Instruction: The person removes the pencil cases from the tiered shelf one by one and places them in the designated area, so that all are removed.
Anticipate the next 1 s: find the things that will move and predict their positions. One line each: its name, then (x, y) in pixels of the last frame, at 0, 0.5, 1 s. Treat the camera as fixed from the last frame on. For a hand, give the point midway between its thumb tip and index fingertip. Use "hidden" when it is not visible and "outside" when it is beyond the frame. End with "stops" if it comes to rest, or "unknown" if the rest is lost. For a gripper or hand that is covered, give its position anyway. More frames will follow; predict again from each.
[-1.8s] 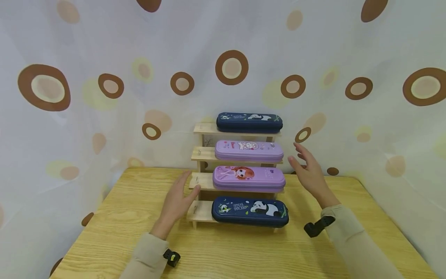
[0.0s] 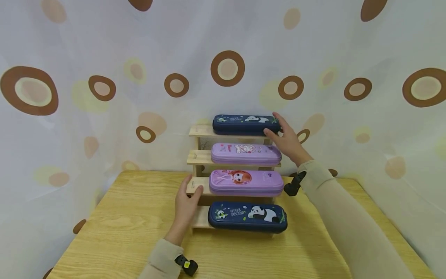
navy panda pencil case: (247, 124) (247, 124) (260, 125)
right hand: (272, 122) (270, 125) (283, 127)

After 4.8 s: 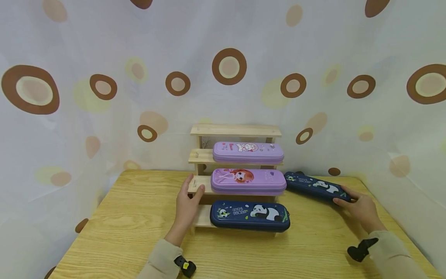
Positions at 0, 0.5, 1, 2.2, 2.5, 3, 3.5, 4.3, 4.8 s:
right hand: (338, 189) (338, 191) (338, 186) (305, 169) (297, 164) (286, 157) (277, 151) (270, 151) (276, 153)

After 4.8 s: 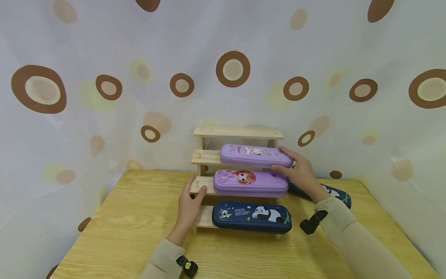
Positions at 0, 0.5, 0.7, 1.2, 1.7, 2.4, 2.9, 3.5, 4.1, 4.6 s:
lilac bunny pencil case: (256, 155) (269, 157) (274, 158) (292, 162) (308, 166) (333, 178) (331, 189) (324, 202) (320, 208) (319, 209)
right hand: (278, 155) (291, 158) (297, 159) (315, 164) (332, 170) (356, 183) (355, 195) (346, 205) (340, 209) (340, 212)

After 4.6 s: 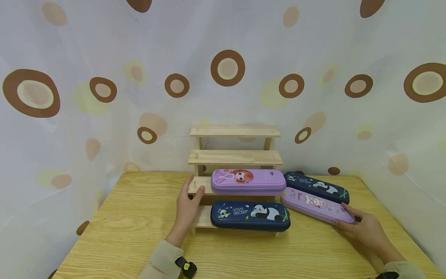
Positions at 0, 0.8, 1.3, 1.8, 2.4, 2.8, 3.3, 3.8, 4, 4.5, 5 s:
purple pencil case with cartoon girl: (248, 181) (248, 181) (248, 181) (248, 181) (248, 181) (248, 181) (249, 180) (251, 181) (255, 182) (265, 186) (282, 189)
right hand: (338, 208) (335, 199) (319, 194) (299, 185) (283, 178) (277, 177) (272, 177) (276, 179) (280, 181) (290, 184) (306, 188)

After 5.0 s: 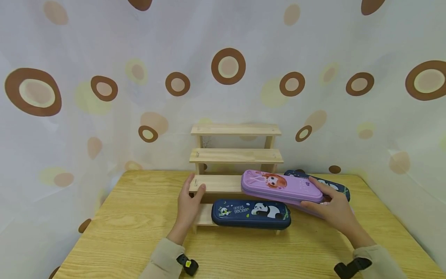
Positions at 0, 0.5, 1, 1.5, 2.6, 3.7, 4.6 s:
purple pencil case with cartoon girl: (282, 188) (298, 191) (311, 195) (329, 197) (340, 217) (329, 228) (329, 229)
right hand: (307, 186) (323, 191) (338, 196) (356, 201) (368, 221) (354, 230) (351, 223)

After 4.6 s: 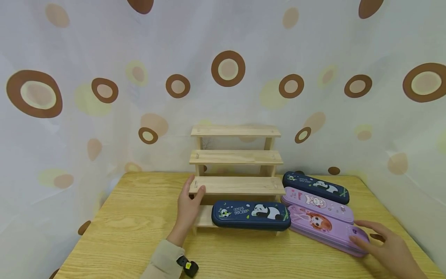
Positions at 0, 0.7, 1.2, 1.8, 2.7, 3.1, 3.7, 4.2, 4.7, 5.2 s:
navy panda pencil case: (251, 215) (251, 215) (251, 215) (251, 215) (250, 214) (249, 213) (252, 217) (256, 220) (269, 223) (286, 227)
right hand: (351, 224) (326, 217) (305, 212) (286, 209) (268, 211) (265, 212) (267, 213) (271, 217) (282, 220) (300, 224)

